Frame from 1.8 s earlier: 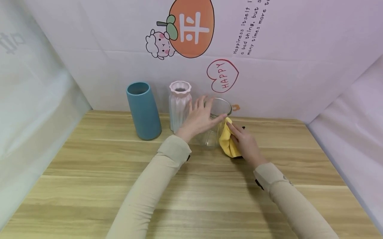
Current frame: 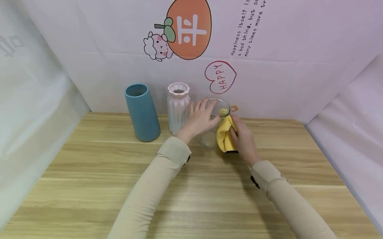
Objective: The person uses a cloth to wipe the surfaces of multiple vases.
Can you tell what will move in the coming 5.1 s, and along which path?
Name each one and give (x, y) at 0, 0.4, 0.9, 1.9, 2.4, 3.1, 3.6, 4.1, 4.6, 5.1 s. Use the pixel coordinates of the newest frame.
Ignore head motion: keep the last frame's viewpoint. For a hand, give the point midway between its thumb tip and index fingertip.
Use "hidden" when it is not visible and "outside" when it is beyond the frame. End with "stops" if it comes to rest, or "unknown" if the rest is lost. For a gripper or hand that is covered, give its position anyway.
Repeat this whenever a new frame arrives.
right hand: (234, 121) (231, 126) (231, 131) (230, 133) (234, 122) (230, 131) (234, 121) (230, 131) (233, 120) (226, 120)

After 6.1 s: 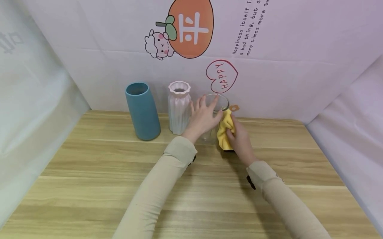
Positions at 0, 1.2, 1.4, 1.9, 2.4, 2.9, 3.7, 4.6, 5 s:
yellow cloth with black trim: (226, 131) (226, 127) (226, 125) (228, 135) (229, 136) (229, 135) (232, 130) (236, 126) (241, 120)
right hand: (233, 121) (235, 117) (234, 116) (230, 128) (228, 131) (232, 128) (239, 123) (244, 118) (250, 113)

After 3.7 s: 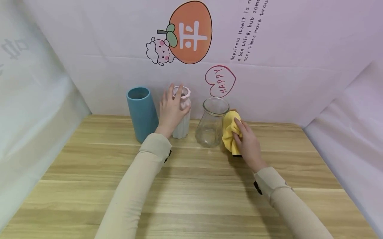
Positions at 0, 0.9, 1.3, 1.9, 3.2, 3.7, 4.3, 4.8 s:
yellow cloth with black trim: (231, 133) (234, 129) (239, 124) (239, 115) (215, 113) (211, 118) (203, 121) (199, 121)
pale pink ribbed vase: (181, 114) (182, 114) (181, 115) (182, 118) (181, 125) (179, 126) (177, 126) (175, 127)
left hand: (190, 95) (189, 97) (189, 99) (189, 103) (190, 103) (186, 102) (183, 100) (182, 100)
right hand: (238, 126) (242, 122) (248, 116) (247, 108) (218, 114) (202, 123) (192, 128) (187, 128)

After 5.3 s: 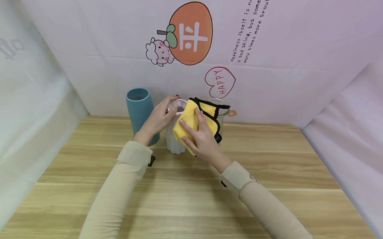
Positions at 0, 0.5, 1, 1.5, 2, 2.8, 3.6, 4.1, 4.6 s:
yellow cloth with black trim: (195, 123) (184, 131) (183, 132) (184, 134) (185, 138) (190, 149) (188, 135) (187, 137) (193, 150)
right hand: (185, 129) (184, 124) (188, 122) (188, 124) (190, 130) (192, 139) (193, 124) (190, 129) (193, 143)

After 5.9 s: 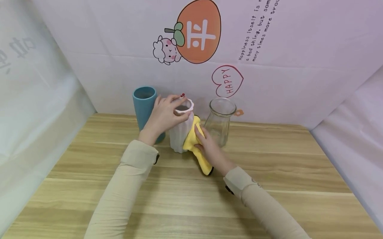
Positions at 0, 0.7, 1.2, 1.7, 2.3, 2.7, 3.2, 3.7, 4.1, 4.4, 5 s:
yellow cloth with black trim: (195, 143) (194, 141) (193, 133) (195, 145) (195, 145) (195, 132) (195, 145) (195, 141) (193, 132) (193, 139) (194, 143)
right hand: (198, 135) (198, 133) (195, 123) (198, 136) (198, 135) (199, 122) (198, 135) (199, 131) (199, 122) (198, 128) (198, 132)

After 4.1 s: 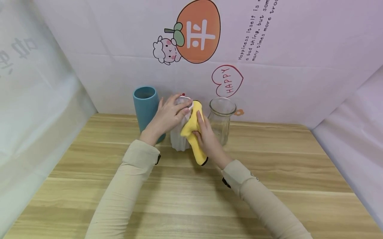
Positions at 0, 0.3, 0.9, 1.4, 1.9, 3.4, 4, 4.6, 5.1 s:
yellow cloth with black trim: (193, 131) (193, 138) (194, 142) (192, 131) (193, 146) (194, 144) (190, 133) (192, 143) (192, 131)
right hand: (199, 121) (198, 128) (198, 132) (197, 121) (197, 136) (197, 133) (195, 122) (196, 132) (196, 120)

